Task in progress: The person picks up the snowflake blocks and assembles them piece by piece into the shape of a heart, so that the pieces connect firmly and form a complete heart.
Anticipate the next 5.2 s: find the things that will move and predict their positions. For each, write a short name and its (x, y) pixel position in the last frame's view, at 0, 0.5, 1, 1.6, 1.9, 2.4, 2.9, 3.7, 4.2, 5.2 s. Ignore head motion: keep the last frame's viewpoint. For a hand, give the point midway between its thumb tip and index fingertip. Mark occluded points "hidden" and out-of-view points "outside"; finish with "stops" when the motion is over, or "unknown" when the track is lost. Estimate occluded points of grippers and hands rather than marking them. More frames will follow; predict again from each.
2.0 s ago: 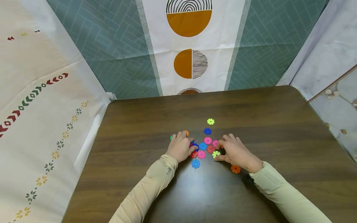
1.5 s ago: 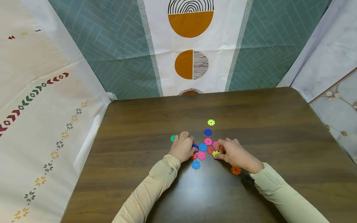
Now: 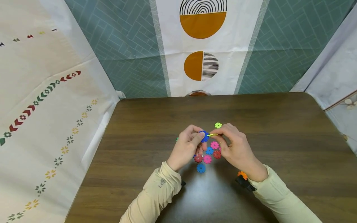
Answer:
dark blue snowflake block: (205, 136) (205, 135) (195, 125) (193, 124) (196, 126) (199, 129) (202, 130) (203, 131) stops
neon yellow snowflake block: (211, 135) (211, 133) (198, 119) (190, 117) (192, 120) (196, 122) (199, 123) (200, 123) (200, 125) (200, 127)
pink snowflake block: (223, 149) (223, 149) (223, 149) (223, 148) (223, 146) (218, 127) (213, 128) (213, 128) (213, 129) (211, 131)
left hand: (203, 135) (204, 133) (193, 126) (191, 126) (193, 127) (196, 129) (200, 130) (200, 130) stops
right hand: (210, 138) (209, 136) (219, 140) (221, 150) (222, 147) (215, 129) (211, 130) (211, 130) (211, 131) (208, 133)

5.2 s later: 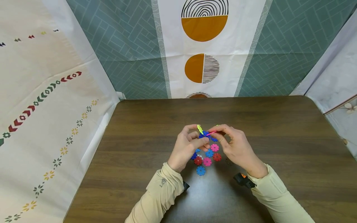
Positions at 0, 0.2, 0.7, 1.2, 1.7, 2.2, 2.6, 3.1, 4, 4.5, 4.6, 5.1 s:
dark blue snowflake block: (205, 136) (203, 135) (200, 139) (200, 141) (200, 142) (203, 145) (203, 146) (203, 147) (203, 147) (200, 146) (198, 146) (195, 147)
neon yellow snowflake block: (200, 129) (200, 131) (190, 133) (190, 136) (196, 141) (198, 143) (199, 144) (200, 145) (199, 144) hidden hidden hidden
pink snowflake block: (211, 133) (211, 135) (203, 130) (201, 130) (206, 137) (209, 141) (209, 142) (210, 142) (209, 143) (203, 140) (201, 139) (198, 140)
green snowflake block: hidden hidden (240, 154) (239, 152) (227, 133) (218, 136) (215, 138) (215, 138) (214, 138) (208, 133) (206, 132) (203, 132)
left hand: (203, 132) (204, 131) (197, 130) (203, 131) (209, 137) (213, 141) (213, 142) (213, 141) (212, 140) (205, 132) (204, 132) (200, 131)
right hand: (209, 136) (208, 137) (230, 144) (235, 152) (224, 134) (216, 136) (213, 138) (213, 138) (211, 139) (213, 130) (214, 133) (212, 153)

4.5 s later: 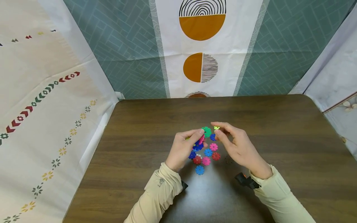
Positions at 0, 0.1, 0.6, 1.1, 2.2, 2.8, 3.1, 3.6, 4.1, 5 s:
pink snowflake block: (201, 139) (200, 138) (196, 139) (196, 138) (196, 140) (194, 138) (197, 138) (198, 139) (196, 139) (199, 141)
green snowflake block: (206, 132) (204, 131) (201, 131) (199, 130) (200, 133) (198, 131) (199, 130) (200, 130) (199, 131) (203, 133)
red snowflake block: (216, 156) (216, 156) (216, 156) (216, 153) (212, 129) (209, 133) (211, 132) (210, 133) (209, 134) (211, 136)
left hand: (204, 132) (202, 131) (198, 130) (197, 130) (196, 131) (195, 129) (197, 130) (198, 130) (198, 131) (202, 134)
right hand: (212, 129) (212, 132) (211, 152) (213, 157) (209, 132) (206, 137) (207, 136) (207, 138) stops

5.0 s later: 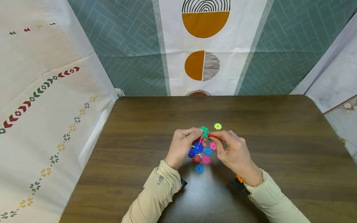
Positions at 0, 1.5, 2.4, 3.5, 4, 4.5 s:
dark blue snowflake block: (198, 148) (195, 146) (197, 140) (199, 140) (199, 138) (197, 132)
neon yellow snowflake block: (193, 146) (189, 145) (191, 140) (193, 140) (193, 138) (191, 131)
pink snowflake block: (200, 141) (195, 138) (197, 132) (199, 132) (199, 130) (198, 125)
green snowflake block: (204, 132) (197, 130) (198, 125) (201, 124) (201, 122) (201, 118)
red snowflake block: (213, 136) (204, 131) (205, 127) (207, 124) (207, 123) (209, 120)
brown snowflake block: hidden (228, 159) (223, 128) (215, 125) stops
left hand: (203, 133) (196, 129) (197, 125) (202, 122) (202, 119) (200, 118)
right hand: (209, 139) (226, 160) (222, 129) (214, 123) (214, 120) (215, 120)

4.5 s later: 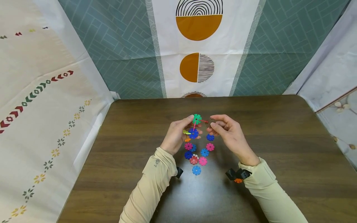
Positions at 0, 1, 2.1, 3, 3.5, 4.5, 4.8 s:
dark blue snowflake block: (193, 133) (186, 136) (188, 139) (192, 141) (192, 147) stops
neon yellow snowflake block: (187, 133) (180, 136) (182, 139) (186, 141) (185, 149) (182, 151) (183, 152)
pink snowflake block: (194, 126) (185, 128) (187, 131) (191, 133) (190, 139) (186, 141) (187, 142)
green snowflake block: (197, 119) (186, 121) (188, 124) (192, 125) (188, 133) (185, 135) (186, 136)
red snowflake block: (204, 121) (193, 121) (196, 124) (199, 125) (194, 129) (188, 130) (190, 131)
brown snowflake block: (210, 123) (199, 120) (202, 124) (205, 125) (200, 127) (194, 126) (195, 126)
orange snowflake block: (238, 180) (235, 178) (217, 133) (213, 129) (209, 130) (201, 129) (201, 130)
left hand: (196, 120) (187, 120) (190, 123) (194, 124) (196, 122) (192, 125) (194, 125)
right hand: (211, 121) (233, 177) (216, 135) (212, 132) (208, 135) (206, 143) (207, 148)

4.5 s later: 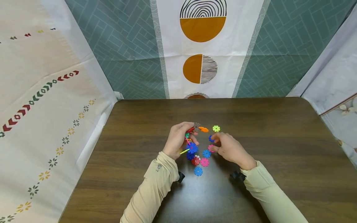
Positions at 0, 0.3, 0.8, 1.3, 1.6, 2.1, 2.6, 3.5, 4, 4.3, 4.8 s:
pink snowflake block: (211, 148) (212, 148) (214, 130) (212, 129) (212, 129) (211, 128) (207, 125) stops
light blue snowflake block: (206, 154) (206, 154) (206, 154) (206, 154) (206, 154) (206, 154) (206, 154) (207, 144) (216, 123) stops
right hand: (208, 143) (210, 149) (210, 133) (210, 127) (209, 128) (209, 126) (206, 141) (208, 144) (217, 126) stops

